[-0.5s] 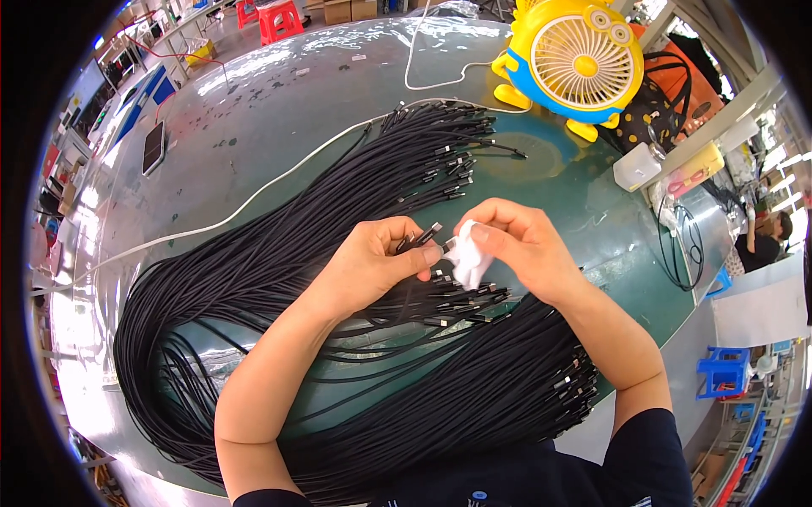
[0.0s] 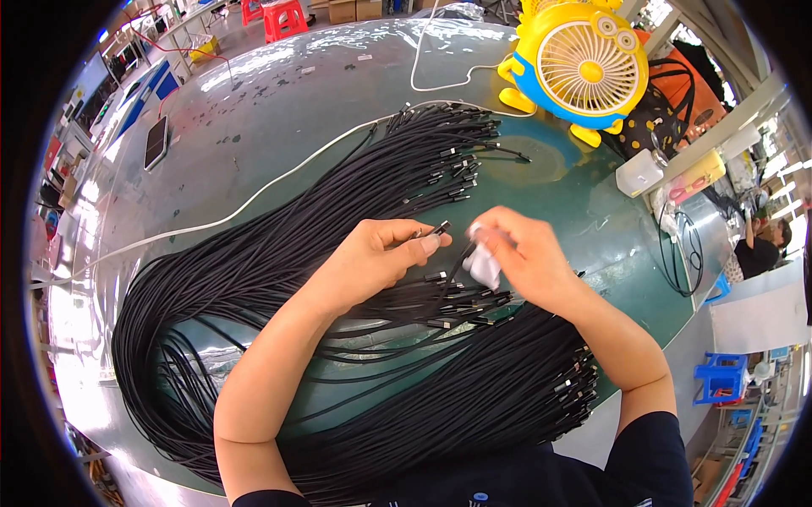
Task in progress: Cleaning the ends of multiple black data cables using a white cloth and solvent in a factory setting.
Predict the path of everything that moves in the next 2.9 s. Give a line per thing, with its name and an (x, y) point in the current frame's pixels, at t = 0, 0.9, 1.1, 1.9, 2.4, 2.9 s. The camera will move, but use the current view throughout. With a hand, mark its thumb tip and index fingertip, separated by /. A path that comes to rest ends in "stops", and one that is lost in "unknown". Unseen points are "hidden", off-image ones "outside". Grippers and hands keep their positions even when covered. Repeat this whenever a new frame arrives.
white cloth: (482, 262) (460, 244) (466, 253) (419, 242) (424, 258) (434, 254)
small bunch of black data cables: (425, 237) (418, 236) (427, 238) (375, 251) (380, 261) (394, 254)
left hand: (436, 240)/(438, 247) (432, 239)/(427, 251) (440, 248)/(432, 247) (394, 223)/(390, 244) (394, 242)/(390, 262) (412, 248)/(396, 247)
right hand: (480, 232)/(477, 236) (462, 227)/(455, 219) (455, 228)/(449, 229) (409, 228)/(417, 226) (414, 239)/(427, 247) (426, 231)/(427, 232)

